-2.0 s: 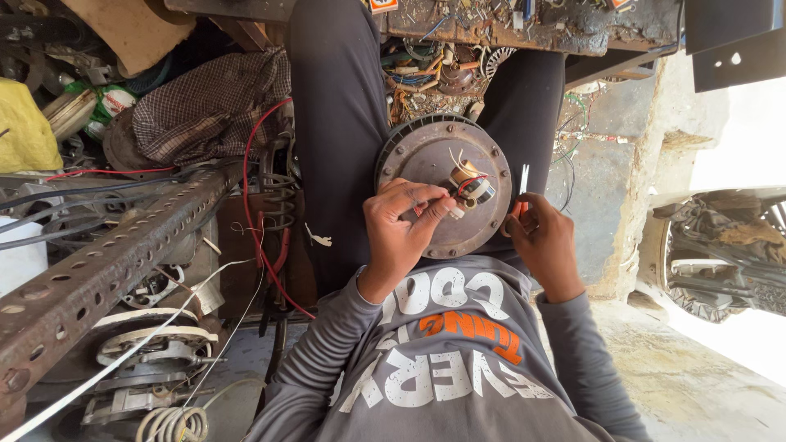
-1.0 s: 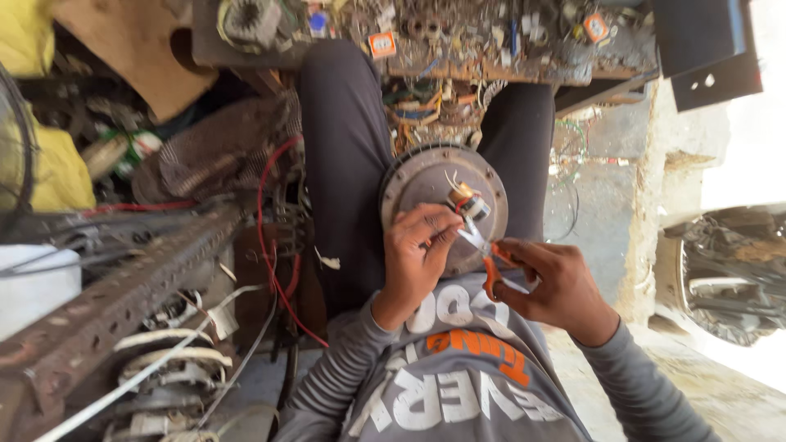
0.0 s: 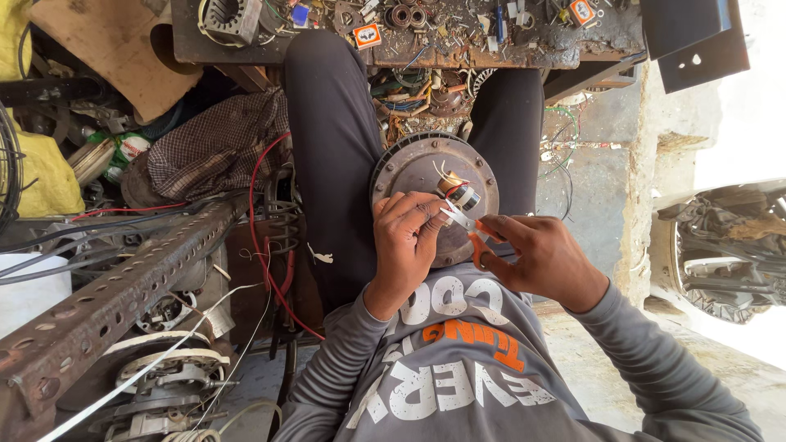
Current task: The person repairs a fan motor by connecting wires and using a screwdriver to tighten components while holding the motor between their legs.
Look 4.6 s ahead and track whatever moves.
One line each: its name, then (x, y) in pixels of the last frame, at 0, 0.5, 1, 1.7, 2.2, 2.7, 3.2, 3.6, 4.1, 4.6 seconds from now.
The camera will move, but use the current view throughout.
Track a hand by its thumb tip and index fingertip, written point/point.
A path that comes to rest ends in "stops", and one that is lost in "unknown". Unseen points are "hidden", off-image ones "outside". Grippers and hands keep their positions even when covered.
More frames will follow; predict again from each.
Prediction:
orange-handled scissors: (473, 232) (503, 219) (518, 58) (519, 8) stops
round fan motor with capacitor and wires: (436, 199) (435, 198) (430, 197) (439, 178) (431, 192) stops
left hand: (451, 210)/(448, 204) (448, 207)/(446, 203) (437, 198)/(438, 203) (287, 188)/(285, 173) (433, 206)/(418, 182) (451, 205)/(434, 172) (454, 202)/(431, 153) (454, 203)/(424, 149) (457, 204)/(421, 146) (456, 209)/(421, 147)
right hand: (478, 253)/(481, 225) (502, 241)/(500, 211) (513, 68)/(527, 67) unknown

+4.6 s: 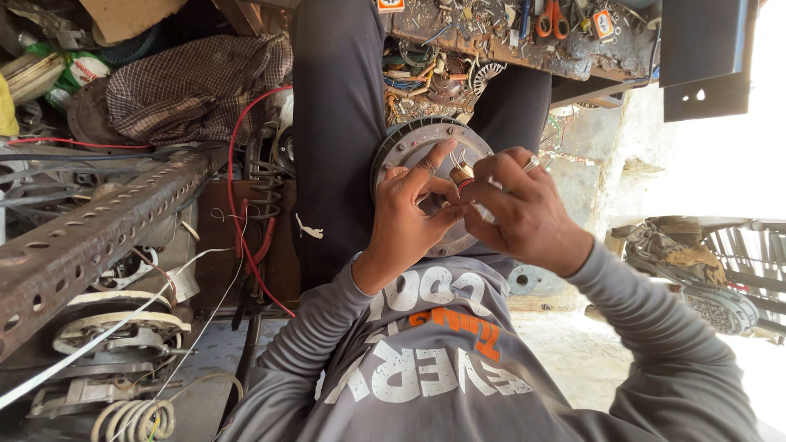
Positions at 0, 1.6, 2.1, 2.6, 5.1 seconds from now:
left hand: (472, 211)/(453, 140) (430, 141)/(416, 91) (248, 94)/(214, 76) (431, 110)/(432, 77) (481, 206)/(481, 192)
right hand: (470, 209)/(467, 195) (668, 109)/(685, 98) unknown

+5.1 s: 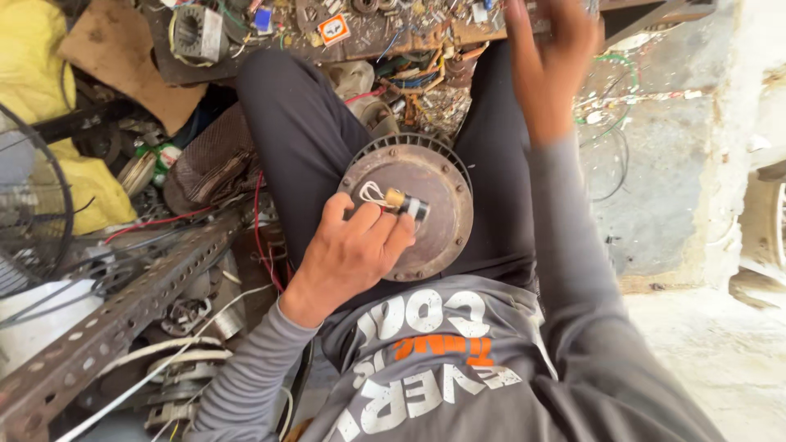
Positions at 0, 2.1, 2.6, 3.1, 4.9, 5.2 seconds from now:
round fan motor with capacitor and wires: (407, 210) (398, 226) stops
black test cord with white plug: hidden (610, 158) (590, 143) (579, 156) (401, 234) (555, 299)
right hand: outside/(527, 5) (558, 225)/(562, 224) (531, 164)/(529, 164) (570, 169)/(576, 172) outside (721, 283)/(722, 255)

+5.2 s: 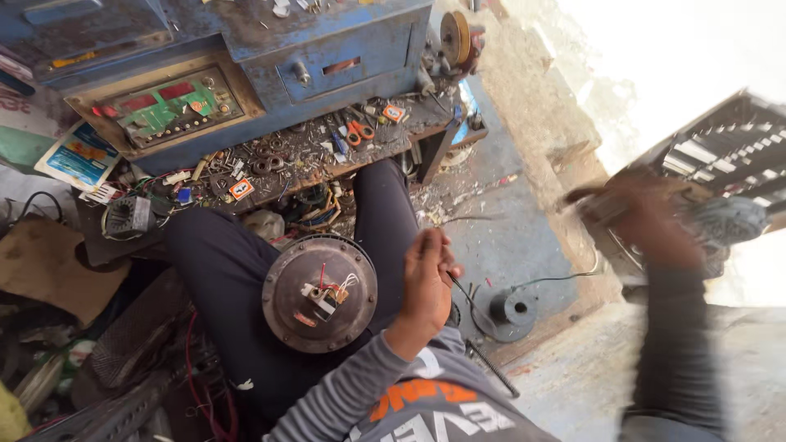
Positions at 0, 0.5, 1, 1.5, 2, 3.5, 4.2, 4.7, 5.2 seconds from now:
black test cord with white plug: (467, 295) (437, 237) (449, 236) (453, 251) (456, 262) (467, 279) (470, 288) (470, 289) (465, 272)
left hand: (431, 230)/(444, 243) (415, 255)/(425, 253) (423, 262)/(432, 263) (445, 258)/(453, 274) (445, 266)/(443, 267) (451, 283)/(451, 290) (459, 302)/(460, 296) (452, 299)/(451, 310) (447, 287)/(446, 301)
right hand: (569, 233)/(559, 215) (479, 248)/(466, 222) (491, 228)/(485, 215) (462, 246)/(460, 239) (472, 264)/(473, 262) (488, 241)/(489, 238) (487, 294)/(483, 289) (493, 280)/(480, 271) (475, 271)/(476, 261)

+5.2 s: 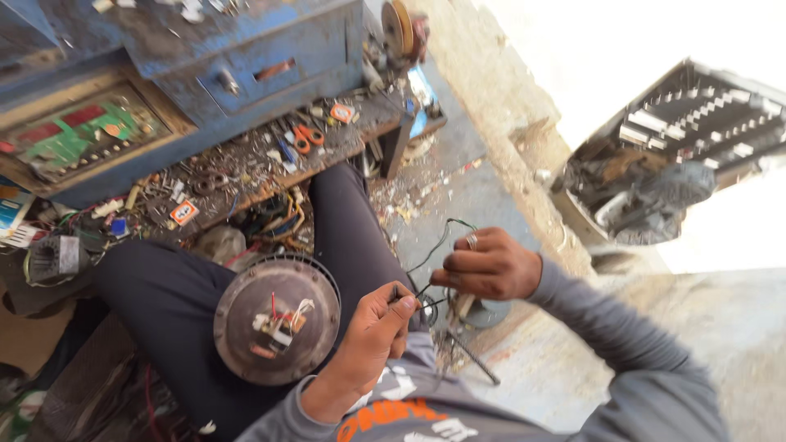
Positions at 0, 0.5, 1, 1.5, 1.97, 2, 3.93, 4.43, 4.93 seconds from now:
black test cord with white plug: (425, 285) (488, 164) (372, 120) (347, 114) (375, 123) (377, 125) hidden (388, 146) (353, 253)
blue socket board with test bulb: (421, 98) (421, 98) (421, 98) (428, 82) (445, 93) (448, 96) (431, 127) stops
left hand: (411, 298)/(412, 313) (416, 117)/(414, 105) outside outside outside outside unknown
right hand: (436, 282)/(435, 272) (473, 168)/(484, 164) (438, 125)/(438, 132) (429, 113)/(430, 118) (441, 129)/(448, 139) (443, 132)/(450, 142) (468, 123)/(466, 127) (431, 231)/(448, 195) (380, 272)/(375, 267)

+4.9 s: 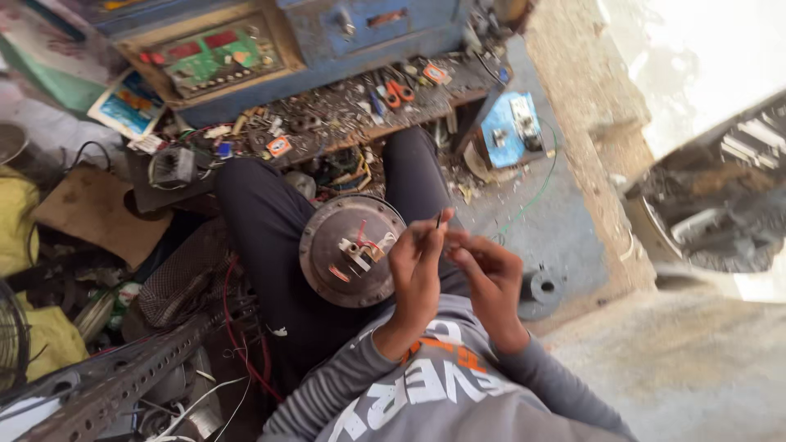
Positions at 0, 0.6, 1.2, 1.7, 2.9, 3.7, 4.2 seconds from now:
black test cord with white plug: (442, 233) (440, 276) (433, 277) (424, 269) stops
left hand: (438, 234)/(445, 232) (414, 283)/(413, 292) (401, 292)/(402, 291) (377, 291)/(377, 285) (390, 285)/(390, 281) (358, 297)/(367, 297) (363, 292)/(371, 291)
right hand: (459, 256)/(455, 251) (466, 283)/(460, 281) (453, 282)/(450, 277) (447, 262)/(441, 267) (426, 232)/(425, 232) (446, 241)/(443, 249) (447, 255)/(444, 260)

